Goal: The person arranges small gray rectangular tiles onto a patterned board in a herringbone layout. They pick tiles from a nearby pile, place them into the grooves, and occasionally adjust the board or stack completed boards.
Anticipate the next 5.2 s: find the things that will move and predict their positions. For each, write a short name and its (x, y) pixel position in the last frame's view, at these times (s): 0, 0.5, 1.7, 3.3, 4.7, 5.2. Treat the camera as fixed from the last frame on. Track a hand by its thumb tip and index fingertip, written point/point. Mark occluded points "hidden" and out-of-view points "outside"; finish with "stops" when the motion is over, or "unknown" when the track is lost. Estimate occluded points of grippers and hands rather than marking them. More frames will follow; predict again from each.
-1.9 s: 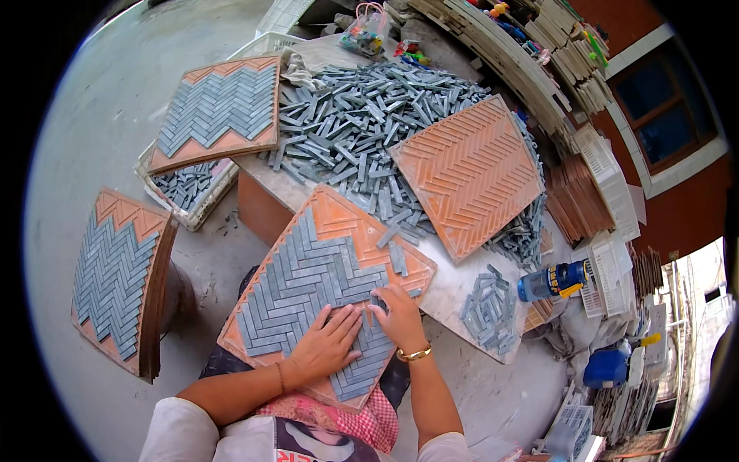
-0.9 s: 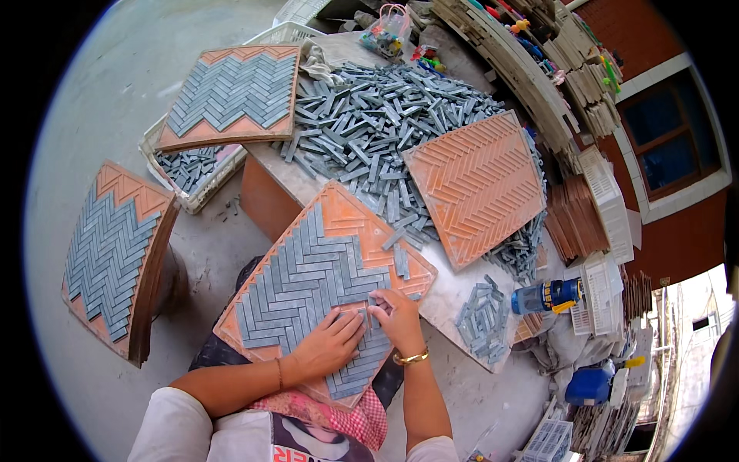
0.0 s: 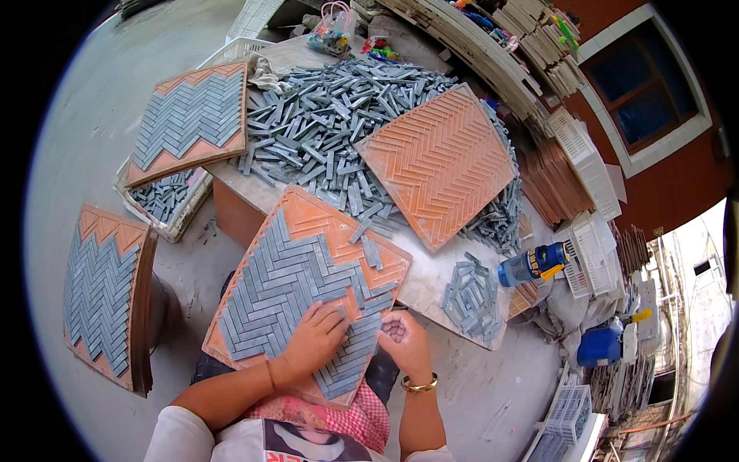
small gray rectangular tile: (390, 327) (390, 301) (400, 286) (375, 302) (352, 299) (353, 298)
left hand: (342, 340)/(346, 323) (325, 330)/(334, 314) unknown
right hand: (374, 333)/(382, 322) (382, 303)/(391, 293) (392, 293)/(400, 274) (382, 318)/(380, 312) (347, 318)/(354, 307) (354, 310)/(361, 299)

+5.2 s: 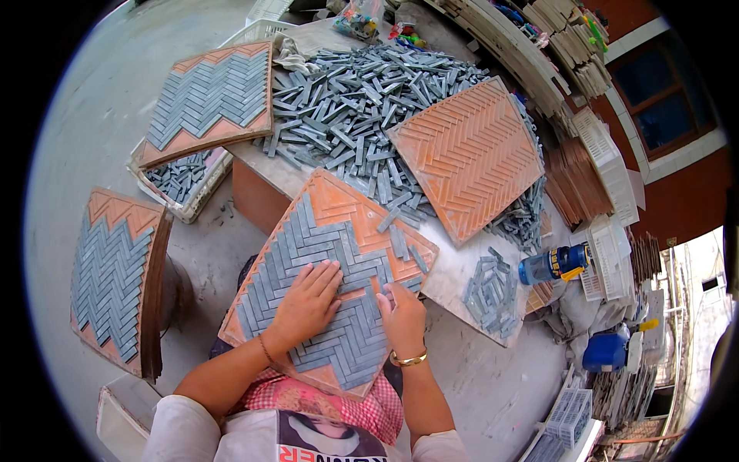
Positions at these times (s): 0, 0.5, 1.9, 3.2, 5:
small gray rectangular tile: (376, 288) (383, 280) (401, 298) hidden hidden
left hand: (337, 302)/(339, 274) (337, 303)/(341, 274) (334, 302)/(337, 272) (340, 336)/(339, 292) (369, 336)/(371, 295)
right hand: (376, 300)/(384, 289) (380, 299)/(390, 291) (413, 301)/(414, 288) (404, 288)/(409, 278) (389, 260)/(399, 257)

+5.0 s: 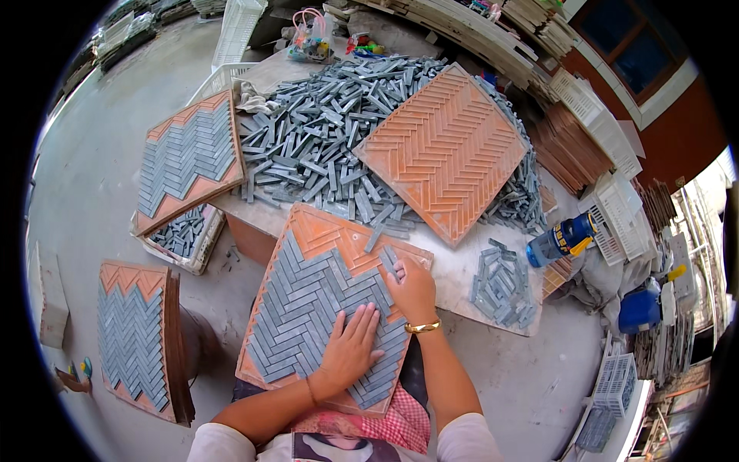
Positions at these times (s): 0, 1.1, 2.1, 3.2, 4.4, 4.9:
small gray rectangular tile: (387, 264) (340, 259) (342, 275) hidden hidden hidden
left hand: (383, 352)/(376, 313) (365, 346)/(351, 304) (329, 336)/(327, 317) (358, 311)/(352, 265) (347, 285)/(344, 250) (342, 285)/(341, 249)
right hand: (388, 275)/(397, 270) (353, 270)/(353, 258) (342, 261)/(343, 254) (390, 277)/(388, 271) (390, 287)/(390, 269) (396, 288)/(397, 276)

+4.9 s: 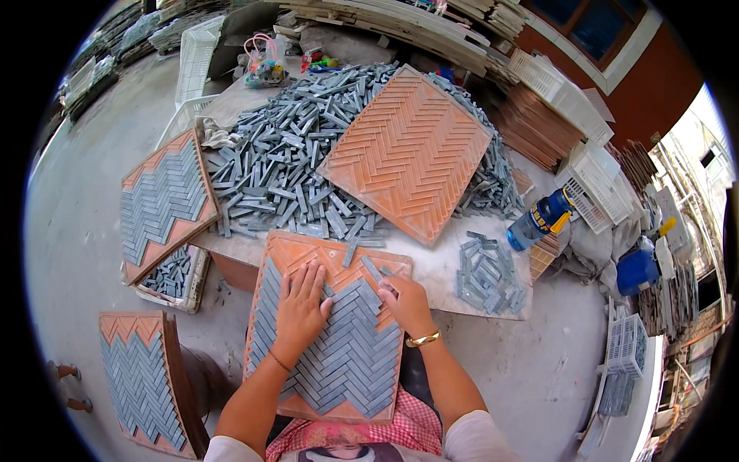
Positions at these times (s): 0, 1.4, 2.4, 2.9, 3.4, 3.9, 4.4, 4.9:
small gray rectangular tile: (388, 274) (388, 274) (388, 274) (391, 274) (403, 302) (397, 302) (390, 309) hidden
small gray rectangular tile: (372, 269) (389, 319) (386, 319) hidden hidden hidden hidden hidden
left hand: (329, 300)/(321, 267) (325, 298)/(320, 265) (332, 308)/(329, 273) (370, 355)/(367, 317) (379, 368)/(377, 330) (381, 366)/(379, 330) (382, 366)/(377, 328) (389, 356)/(382, 318)
right hand: (381, 294)/(380, 283) (393, 322)/(394, 312) (398, 317)/(393, 310) (394, 297)/(396, 287) (408, 301)/(407, 293) (406, 299)/(407, 298) (394, 305)/(392, 298) (343, 248)/(355, 242)

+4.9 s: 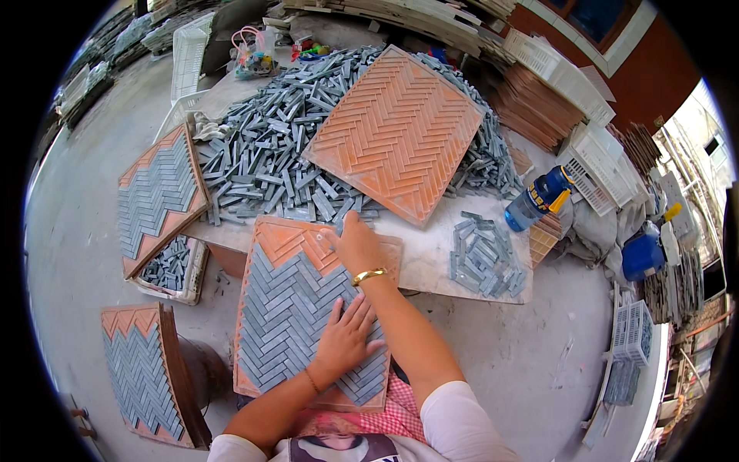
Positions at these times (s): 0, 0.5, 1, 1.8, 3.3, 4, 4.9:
orange herringbone board with gray tiles: (315, 312) (318, 311) (318, 312) (311, 315) (322, 316) (334, 307) (312, 314)
small gray rectangular tile: (338, 229) (389, 270) (380, 284) (379, 285) hidden hidden hidden
left hand: (382, 343)/(374, 304) (388, 342)/(380, 302) (384, 342)/(376, 303) (390, 340)/(381, 301) (306, 284)/(285, 247) (182, 330)/(156, 315) (130, 374)/(115, 368)
right hand: (333, 233)/(346, 227) (393, 280)/(390, 264) (391, 281)/(384, 279) (380, 271)/(383, 256) (376, 299)/(401, 263) (388, 281)/(408, 251) (365, 298)/(394, 265)

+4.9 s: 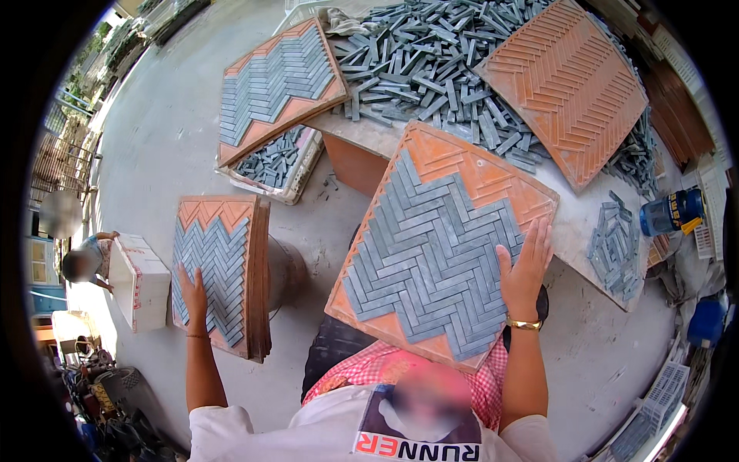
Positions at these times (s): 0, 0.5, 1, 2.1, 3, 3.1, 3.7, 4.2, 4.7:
left hand: (197, 268)/(181, 260) (170, 295)/(163, 296) (172, 289)/(177, 297) (281, 208)/(265, 197) (330, 240)/(324, 218) (344, 252)/(346, 233) (433, 238)/(432, 190) (499, 269)/(509, 221) (493, 258)/(502, 218)
right hand: (499, 245)/(538, 219) (502, 245)/(539, 219) (512, 246)/(544, 221) (517, 240)/(546, 215) (522, 269)/(556, 245) (516, 291)/(549, 267) (488, 315)/(478, 306) (485, 314)/(470, 310) (480, 314)/(467, 311)

